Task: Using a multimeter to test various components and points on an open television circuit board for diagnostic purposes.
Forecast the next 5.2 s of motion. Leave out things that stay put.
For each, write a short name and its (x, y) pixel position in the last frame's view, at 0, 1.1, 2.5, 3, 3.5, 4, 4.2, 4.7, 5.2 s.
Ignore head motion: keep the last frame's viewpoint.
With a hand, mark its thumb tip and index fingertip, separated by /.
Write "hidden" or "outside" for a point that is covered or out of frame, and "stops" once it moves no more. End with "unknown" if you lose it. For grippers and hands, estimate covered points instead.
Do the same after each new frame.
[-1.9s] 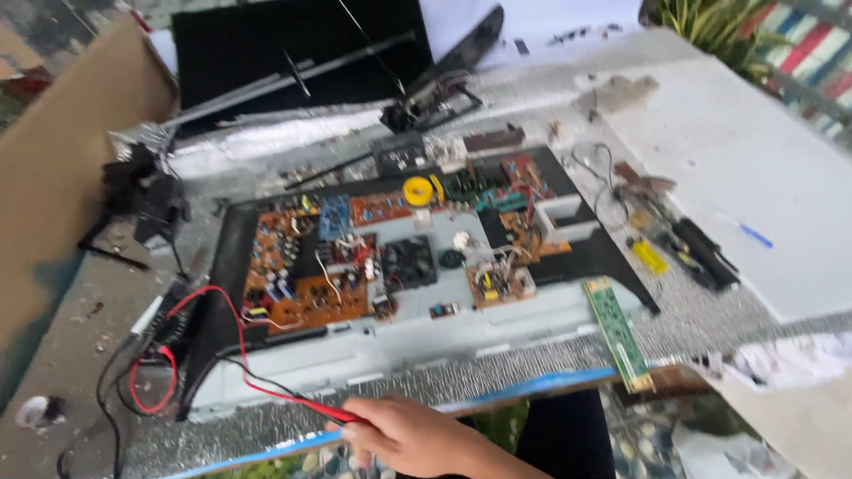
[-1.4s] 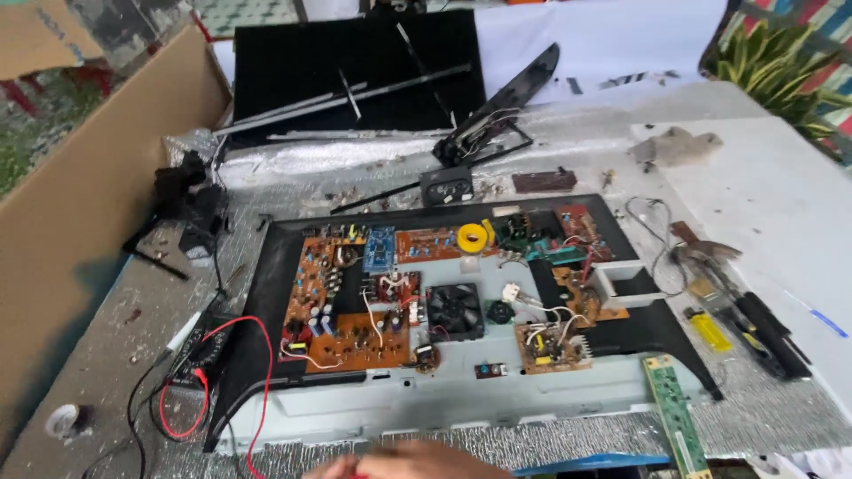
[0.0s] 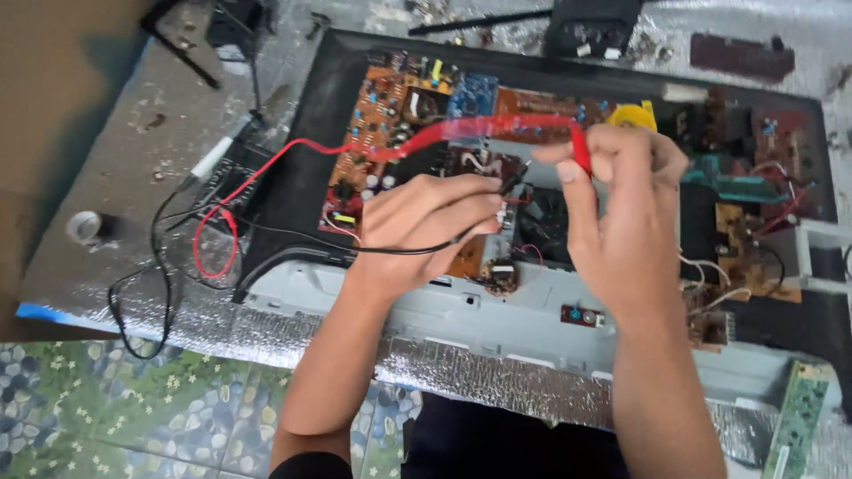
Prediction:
red multimeter probe: (580, 150) (616, 207) (609, 207) (617, 214) (605, 212) (614, 210) (620, 214) (623, 209) (619, 204)
black multimeter probe: (479, 224) (542, 229) (540, 218) stops
left hand: (497, 217)/(493, 202) (556, 237)/(558, 223) (553, 217)/(566, 204) (559, 217)/(565, 208) stops
right hand: (566, 167)/(584, 147) (620, 206)/(621, 204) (612, 206)/(602, 206) (615, 201)/(597, 206) (613, 203)/(594, 211) (617, 204)/(599, 205) (615, 204)/(600, 208) (617, 200)/(604, 207) (611, 201)/(603, 201)

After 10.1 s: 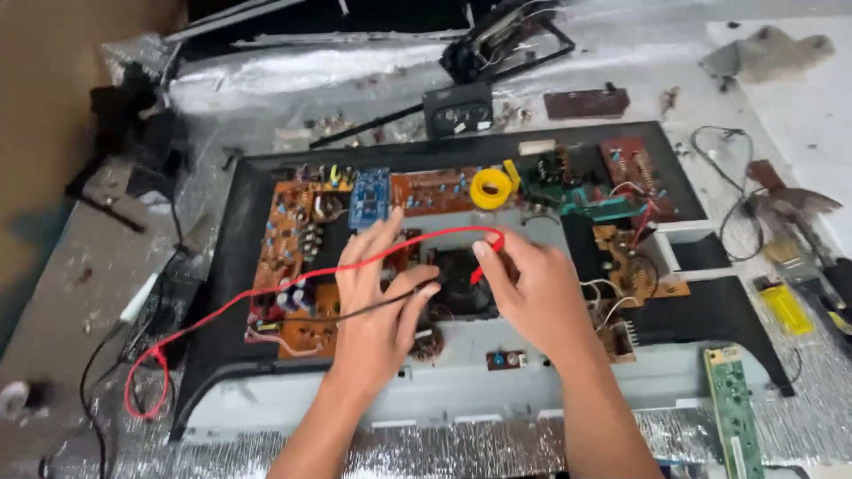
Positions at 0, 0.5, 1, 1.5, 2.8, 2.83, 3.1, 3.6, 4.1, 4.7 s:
red multimeter probe: (486, 261) (487, 260) (485, 263) (481, 267) (495, 264) (493, 262) (492, 260) (493, 265) (509, 258) (504, 260)
right hand: (481, 252)/(484, 264) (482, 254)/(482, 248) (483, 257)/(485, 262) (482, 254)/(487, 273) (483, 257)/(489, 266) (481, 256)/(486, 263) (490, 258)/(492, 251) (491, 257)/(497, 269) (499, 255)/(501, 263) (496, 261)/(501, 266)

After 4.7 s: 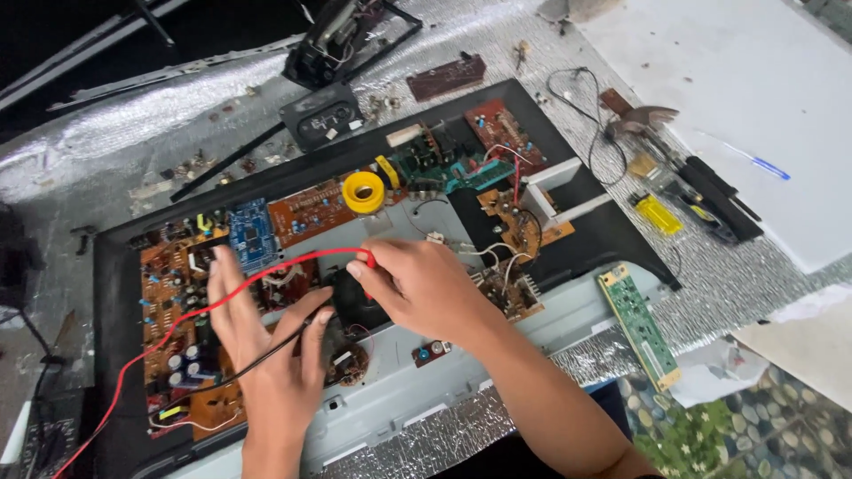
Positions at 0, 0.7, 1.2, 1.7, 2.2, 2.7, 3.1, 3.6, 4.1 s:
left hand: (328, 311)/(326, 287) (334, 309)/(333, 289) (330, 311)/(324, 290) (328, 317)/(322, 294) (325, 322)/(318, 301) (320, 331)/(310, 309) (317, 323)/(311, 302) (322, 318)/(317, 296) (326, 318)/(324, 295)
right hand: (360, 268)/(368, 270) (365, 268)/(374, 269) (358, 268)/(367, 267) (357, 276)/(361, 270) (370, 263)/(375, 262) (374, 257)/(376, 258) (366, 259)/(371, 256) (360, 263)/(368, 265) (358, 268)/(368, 274)

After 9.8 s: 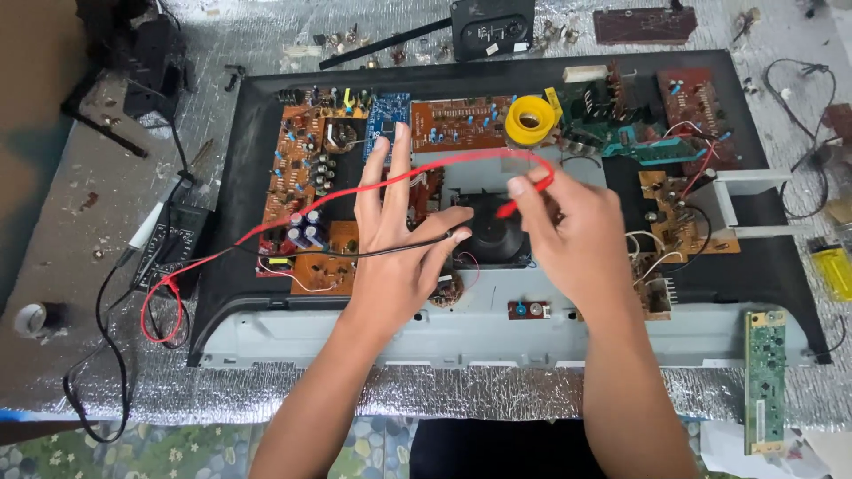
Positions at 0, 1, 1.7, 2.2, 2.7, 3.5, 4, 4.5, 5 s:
red multimeter probe: (524, 197) (558, 187) (523, 191) (514, 200) (543, 198) (515, 177) (497, 221) (490, 218) (489, 216)
black multimeter probe: (455, 230) (454, 229) (453, 230) (454, 227) (435, 234) (445, 215) (442, 226) (429, 212) (425, 213)
left hand: (467, 232)/(470, 211) (466, 233)/(468, 212) (472, 233)/(471, 221) (470, 232)/(472, 222) (452, 235)/(457, 214) (453, 221)/(458, 202) (452, 227)/(453, 210) (440, 217)/(439, 206) (438, 217)/(435, 206)
right hand: (513, 191)/(508, 204) (519, 186)/(527, 194) (521, 174)/(532, 199) (509, 189)/(519, 203) (532, 201)/(537, 204) (529, 194)/(524, 171) (516, 240)/(506, 217) (508, 236)/(499, 214) (507, 236)/(499, 215)

